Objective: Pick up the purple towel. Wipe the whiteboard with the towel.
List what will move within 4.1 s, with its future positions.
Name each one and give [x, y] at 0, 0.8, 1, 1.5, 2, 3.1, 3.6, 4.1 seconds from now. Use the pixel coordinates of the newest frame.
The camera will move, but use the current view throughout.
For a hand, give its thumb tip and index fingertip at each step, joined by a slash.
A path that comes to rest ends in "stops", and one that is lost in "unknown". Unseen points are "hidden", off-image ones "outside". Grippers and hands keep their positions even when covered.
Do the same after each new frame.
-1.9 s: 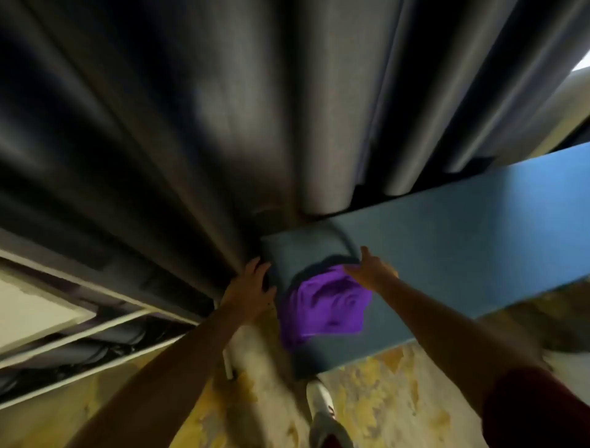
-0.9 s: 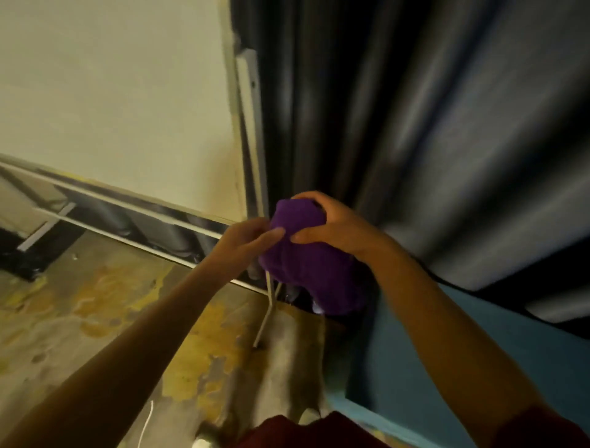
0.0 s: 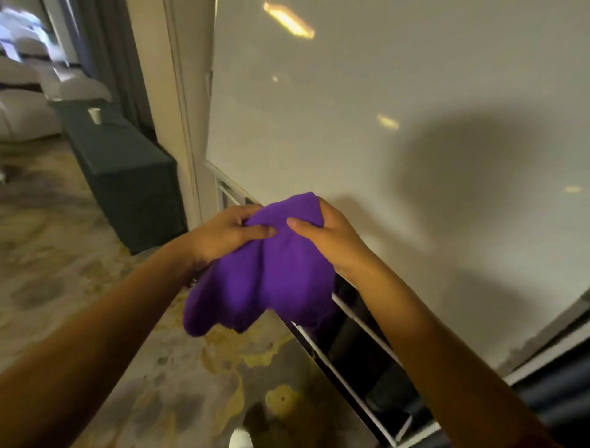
purple towel: [267, 268] [199, 101] [187, 84] [193, 45] outside outside outside outside
left hand: [277, 228]/[285, 219] [195, 96]/[204, 89] [188, 81]/[193, 58] [192, 30]/[190, 10] outside [232, 8]/outside [242, 27]/[242, 3] [244, 25]/[241, 5]
right hand: [289, 219]/[290, 205] [206, 63]/[215, 59] [194, 54]/[209, 42] [206, 20]/[219, 15] outside outside outside outside

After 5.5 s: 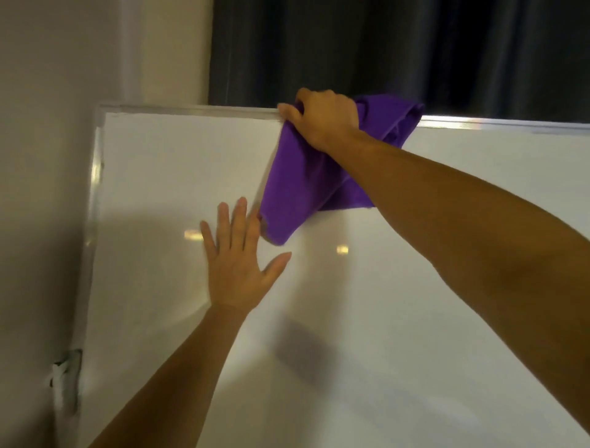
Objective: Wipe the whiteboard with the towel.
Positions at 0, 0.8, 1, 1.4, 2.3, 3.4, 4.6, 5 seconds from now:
purple towel: [323, 171] [419, 173] [509, 174] [586, 178] outside outside outside outside
left hand: [286, 250]/[251, 203] [288, 249]/[251, 207] [292, 252]/[252, 210] [470, 220]/[450, 154] [515, 212]/[500, 144] outside outside outside
right hand: [283, 103]/[305, 104] [383, 102]/[396, 98] [476, 97]/[487, 93] [577, 84]/[575, 84] outside outside outside outside

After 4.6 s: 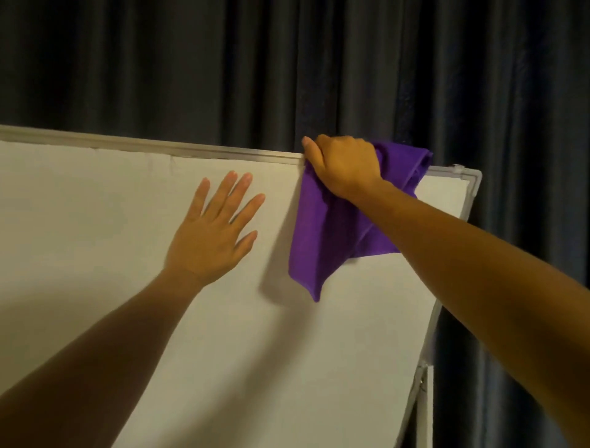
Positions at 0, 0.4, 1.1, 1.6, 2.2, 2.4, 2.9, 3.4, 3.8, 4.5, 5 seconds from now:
purple towel: [343, 214] [406, 217] [414, 217] [449, 217] [408, 218] [403, 222] [397, 265] [396, 293] [385, 265] [392, 300] [395, 354]
left hand: [258, 232]/[257, 187] [252, 230]/[254, 187] [338, 224]/[331, 194] [386, 216]/[372, 190] [356, 209]/[346, 179] [357, 209]/[347, 179] [355, 207]/[340, 181] [367, 237]/[357, 212] [372, 245]/[357, 223] [365, 248]/[354, 224] [360, 249]/[353, 227]
right hand: [306, 139]/[323, 155] [387, 148]/[393, 163] [387, 153]/[395, 168] [439, 167]/[438, 168] [436, 162]/[423, 160] [436, 171]/[424, 170] [415, 219]/[408, 222] [411, 252]/[403, 250] [406, 219]/[396, 221] [404, 257]/[395, 260] [396, 313]/[394, 306]

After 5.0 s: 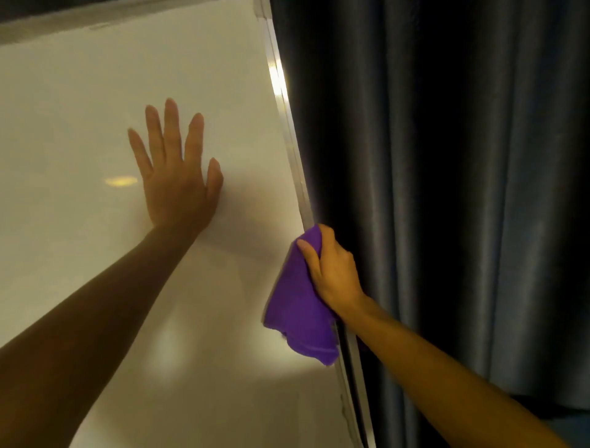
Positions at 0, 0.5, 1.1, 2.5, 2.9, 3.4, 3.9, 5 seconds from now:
purple towel: [301, 300] [382, 271] [332, 336] [330, 343] [356, 425] [348, 389] [340, 371] outside
left hand: [210, 152]/[189, 114] [205, 157]/[188, 119] [291, 226]/[292, 190] [285, 210]/[288, 180] [286, 210]/[289, 178] [305, 225]/[299, 187] [308, 239]/[301, 196] [301, 274]/[296, 235]
right hand: [302, 241]/[311, 228] [414, 212]/[406, 206] [342, 292]/[354, 270] [351, 308]/[349, 294] [359, 381]/[356, 371] [360, 327]/[350, 319] [365, 297]/[344, 309] [400, 421]/[385, 406]

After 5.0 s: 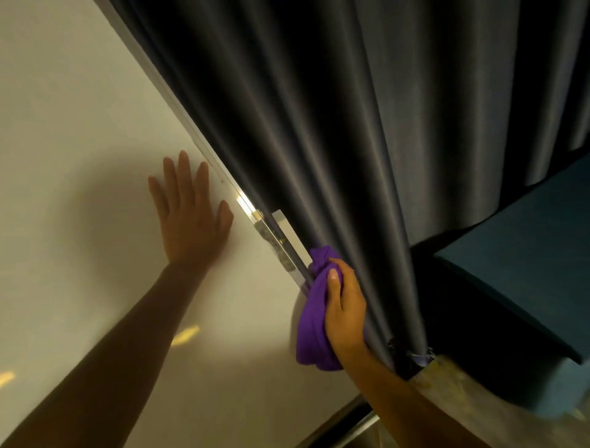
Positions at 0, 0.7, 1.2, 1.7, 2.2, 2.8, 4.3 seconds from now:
purple towel: [315, 314] [301, 326] [347, 391] [347, 393] [311, 348] [333, 383] [324, 405]
left hand: [216, 196]/[195, 161] [256, 301]/[257, 258] [258, 308]/[258, 261] [256, 298]/[254, 255] [252, 296]/[251, 255] [263, 331]/[281, 291] [269, 336]/[284, 295]
right hand: [335, 274]/[327, 272] [302, 292]/[311, 272] [350, 358]/[358, 336] [362, 354]/[366, 340] [315, 297]/[321, 286] [354, 353]/[363, 344] [351, 384]/[355, 376]

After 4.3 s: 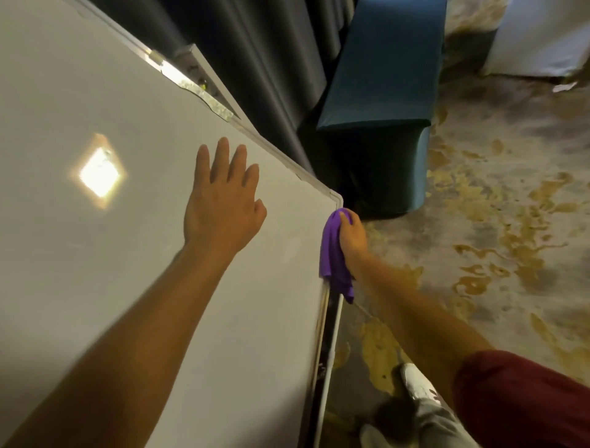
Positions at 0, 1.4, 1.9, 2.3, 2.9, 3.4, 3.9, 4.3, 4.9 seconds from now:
purple towel: [335, 254] outside [318, 365] outside outside outside outside outside outside
left hand: [267, 200]/[254, 153] [267, 286]/[253, 246] outside outside outside outside outside outside outside
right hand: [344, 215]/[340, 213] [307, 399]/[313, 378] [320, 323]/[333, 305] [313, 393]/[319, 373] outside outside outside outside outside

